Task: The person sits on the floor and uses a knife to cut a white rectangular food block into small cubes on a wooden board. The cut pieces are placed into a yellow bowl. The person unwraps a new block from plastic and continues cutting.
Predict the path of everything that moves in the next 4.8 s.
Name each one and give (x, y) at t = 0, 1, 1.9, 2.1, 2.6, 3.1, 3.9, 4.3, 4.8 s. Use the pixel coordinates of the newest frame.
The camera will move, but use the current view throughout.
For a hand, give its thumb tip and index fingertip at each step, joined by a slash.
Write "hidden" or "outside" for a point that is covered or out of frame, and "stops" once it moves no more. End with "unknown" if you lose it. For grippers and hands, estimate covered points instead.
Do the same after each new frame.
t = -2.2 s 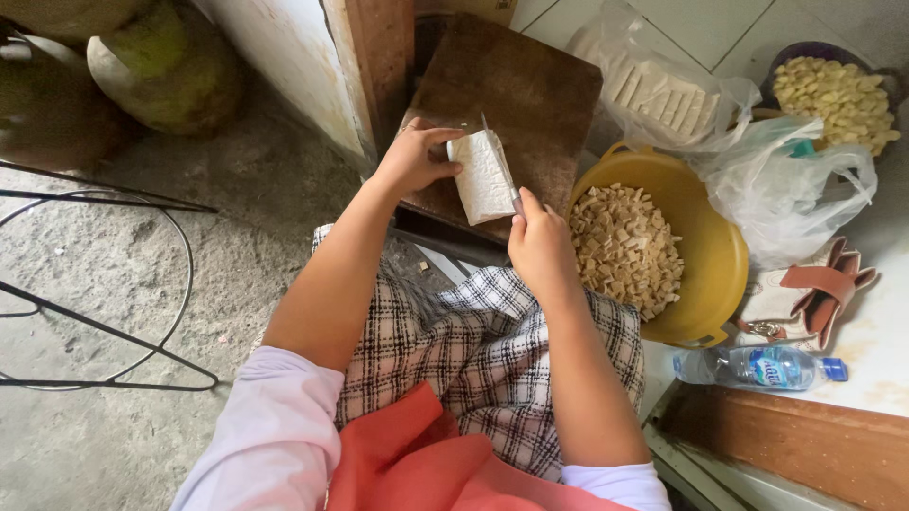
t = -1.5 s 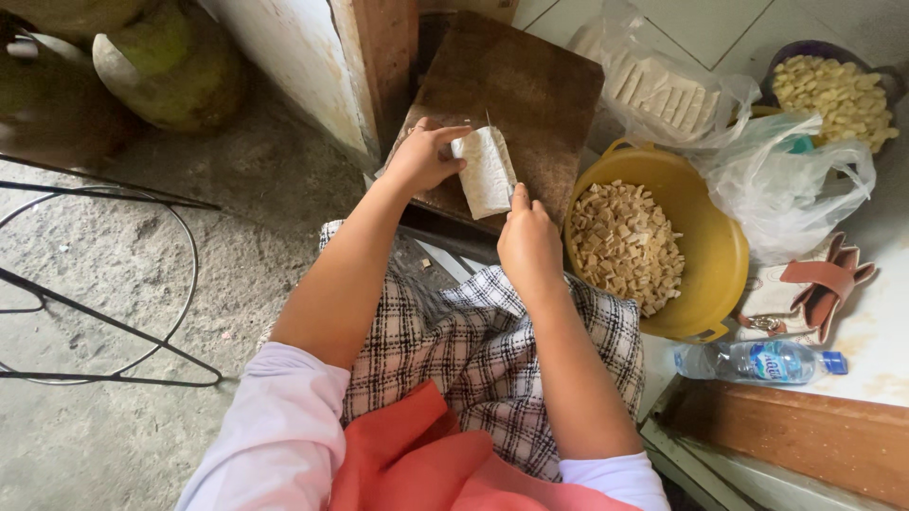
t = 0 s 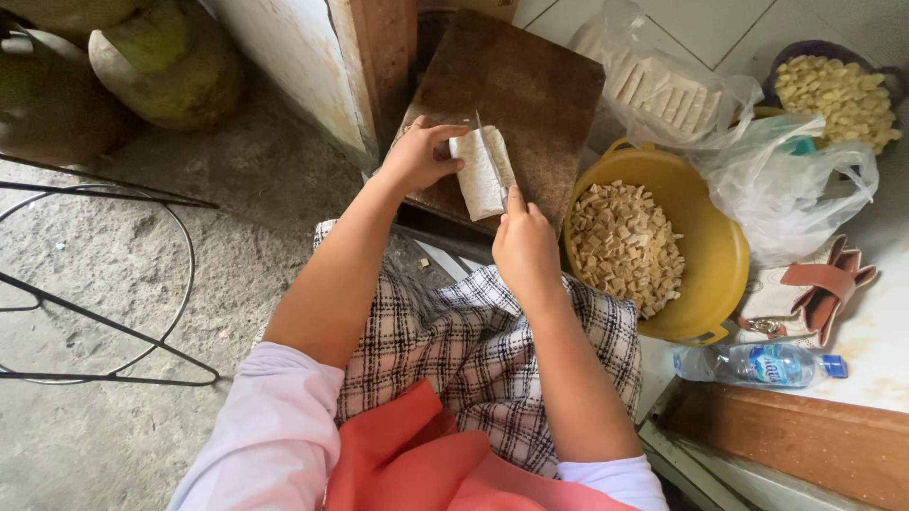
kitchen knife: (496, 170) (485, 170) (475, 173) (472, 173) (518, 162) (505, 170) stops
left hand: (461, 170)/(466, 129) (455, 171)/(463, 128) (458, 168)/(446, 135) (457, 168)/(446, 135) (470, 164)/(455, 116) (498, 209)/(484, 129) (499, 210)/(486, 129) (500, 211)/(488, 130) (496, 220)/(483, 130)
right hand: (507, 216)/(516, 189) (496, 219)/(507, 190) (487, 222)/(498, 193) (485, 223)/(495, 195) (526, 215)/(536, 197) (517, 217)/(524, 205) (513, 218)/(524, 209) (520, 224)/(526, 222) (519, 214)/(522, 212)

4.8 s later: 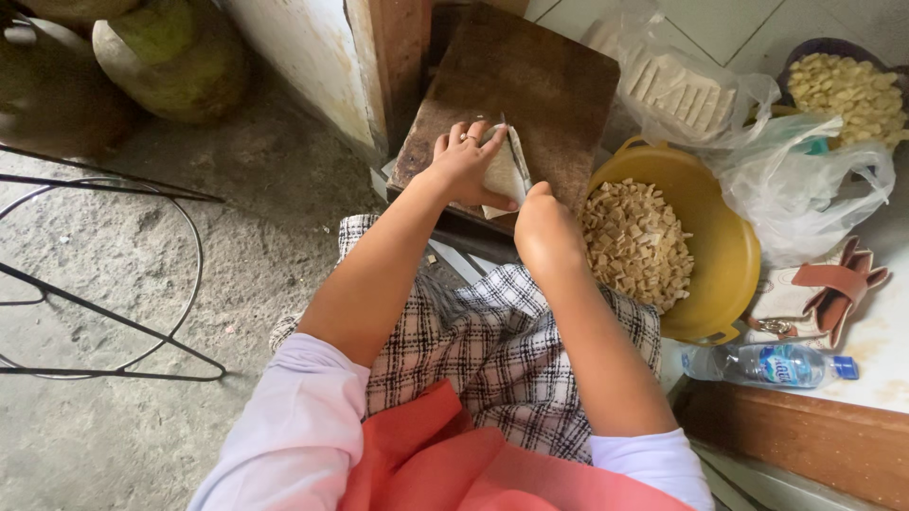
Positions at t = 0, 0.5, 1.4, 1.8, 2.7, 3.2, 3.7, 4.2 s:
kitchen knife: (520, 168) (525, 181) (525, 186) (516, 166) (508, 166) (520, 187) (516, 190) (518, 182)
left hand: (512, 218)/(500, 127) (514, 215)/(499, 123) (511, 209)/(497, 123) (491, 181)/(490, 122) (494, 205)/(490, 123) (499, 218)/(488, 120) (499, 220)/(488, 122) (499, 203)/(485, 114)
right hand: (538, 212)/(540, 210) (550, 238)/(554, 235) (535, 237)/(547, 239) (523, 214)/(539, 219) (524, 214)/(531, 209) (543, 239)/(547, 231) (537, 253)/(541, 249) (528, 230)/(543, 236)

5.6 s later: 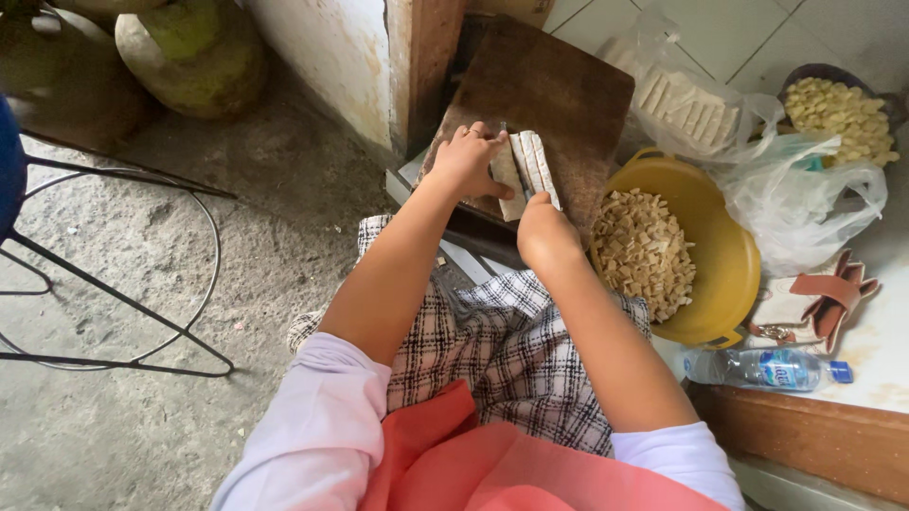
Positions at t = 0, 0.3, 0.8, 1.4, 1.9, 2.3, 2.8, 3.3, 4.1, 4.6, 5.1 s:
kitchen knife: (524, 176) (533, 193) (525, 199) (521, 174) (520, 176) (517, 174) (522, 189) (520, 202) (532, 206) (572, 154) (564, 142)
left hand: (507, 204)/(504, 132) (508, 205)/(504, 131) (504, 208)/(503, 136) (499, 178)/(497, 134) (500, 180)/(496, 138) (499, 181)/(496, 140) (506, 196)/(499, 137) (505, 198)/(499, 143) (507, 195)/(499, 139) (497, 198)/(493, 145) (527, 200)/(495, 139)
right hand: (539, 217)/(543, 211) (559, 245)/(562, 234) (539, 237)/(539, 258) (531, 219)/(548, 217) (541, 233)/(549, 221) (532, 228)/(540, 221) (547, 243)/(552, 236) (538, 238)/(537, 261) (537, 249)/(548, 249) (559, 214)/(574, 210) (539, 198)/(561, 192)

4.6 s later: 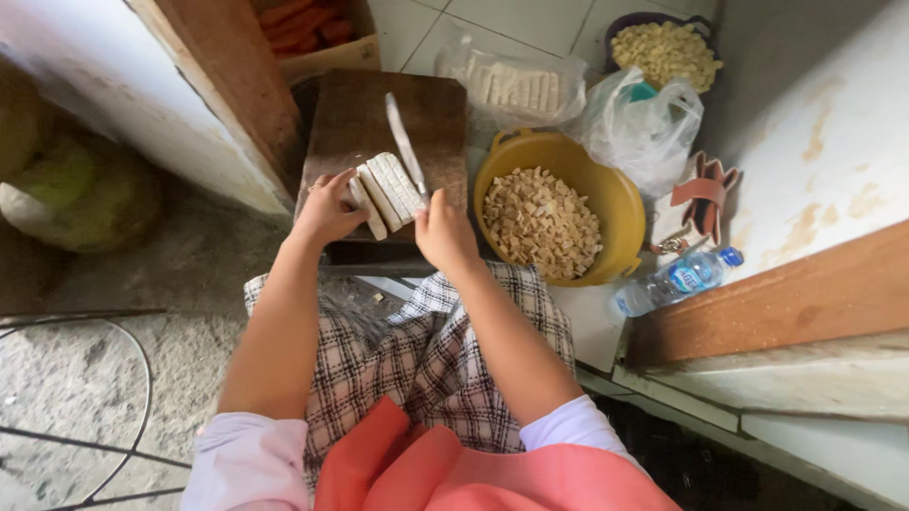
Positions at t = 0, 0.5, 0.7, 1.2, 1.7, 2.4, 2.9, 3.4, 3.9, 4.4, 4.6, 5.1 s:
kitchen knife: (409, 156) (406, 149) (407, 147) (449, 127) (448, 145) (439, 208) (418, 217) (415, 219) stops
white tempeh block: (386, 194) (380, 190) (384, 185) (386, 172) (371, 178) (392, 207) (384, 205) stops
left hand: (366, 217)/(349, 172) (392, 209)/(347, 166) (381, 202)/(358, 155) (382, 214)/(382, 161) (383, 209)/(377, 168) (407, 227)/(402, 185) (407, 218)/(404, 186) (403, 217)/(402, 188) stops
right hand: (420, 211)/(434, 203) (405, 204)/(422, 191) (402, 201)/(417, 190) (431, 181)/(444, 183) (435, 194)/(448, 196) (444, 244)/(458, 247) (427, 257)/(439, 259) (423, 262)/(436, 263) (424, 250)/(439, 256) (424, 263)/(436, 262) (435, 267)/(444, 256) (420, 256)/(433, 263)

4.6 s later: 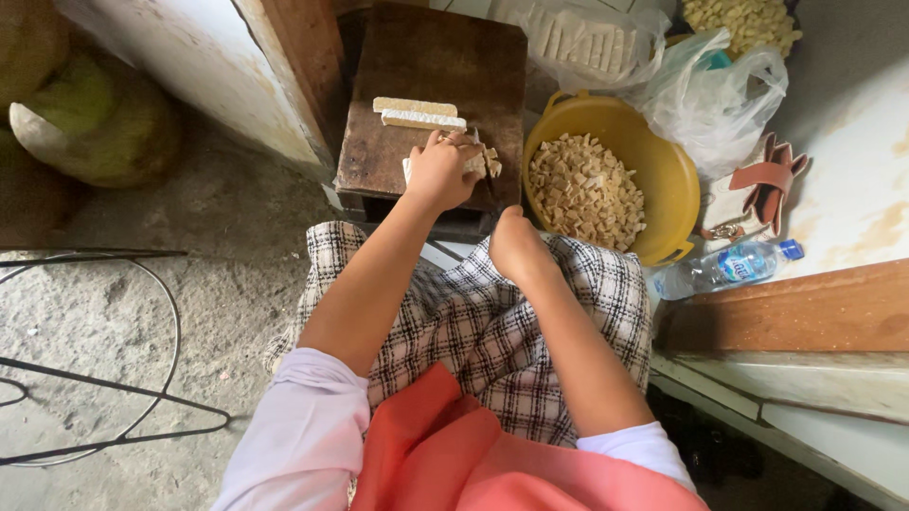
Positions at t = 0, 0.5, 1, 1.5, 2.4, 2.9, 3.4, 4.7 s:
kitchen knife: (489, 180) (493, 177) (486, 177) (481, 174) (482, 173) (485, 186) (542, 183) (490, 188)
white tempeh block: (454, 168) (456, 164) (454, 165) (447, 164) (446, 163) (454, 167) (474, 172) (464, 172)
right hand: (507, 235)/(516, 223) (499, 222)/(511, 231) (505, 233)/(512, 223) (490, 223)/(504, 224) (497, 209)/(509, 221) (494, 232)/(508, 231) (545, 233)/(554, 241) (500, 236)/(514, 241)

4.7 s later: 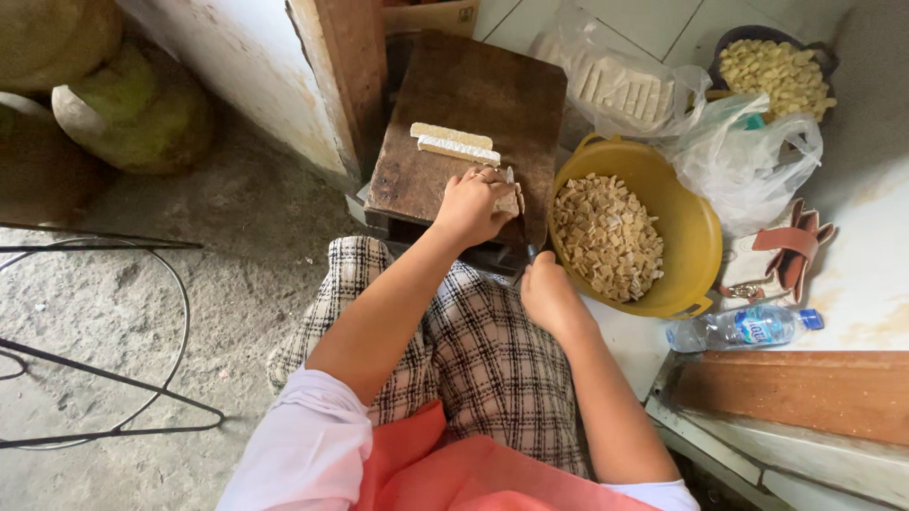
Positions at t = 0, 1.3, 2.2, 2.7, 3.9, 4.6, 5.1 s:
kitchen knife: (521, 219) (530, 215) (519, 217) (522, 216) (590, 200) (609, 191) (532, 221)
left hand: (505, 219)/(513, 186) (500, 214)/(507, 188) (497, 212)/(508, 185) (498, 216)/(508, 186) (479, 165)/(479, 149) (493, 231)/(506, 184) (504, 220)/(513, 190)
right hand: (527, 267)/(540, 273) (537, 263)/(548, 272) (529, 260)/(539, 262) (529, 266)/(541, 270) (563, 258)/(574, 247) (577, 247)/(577, 254) (535, 268)/(544, 271)

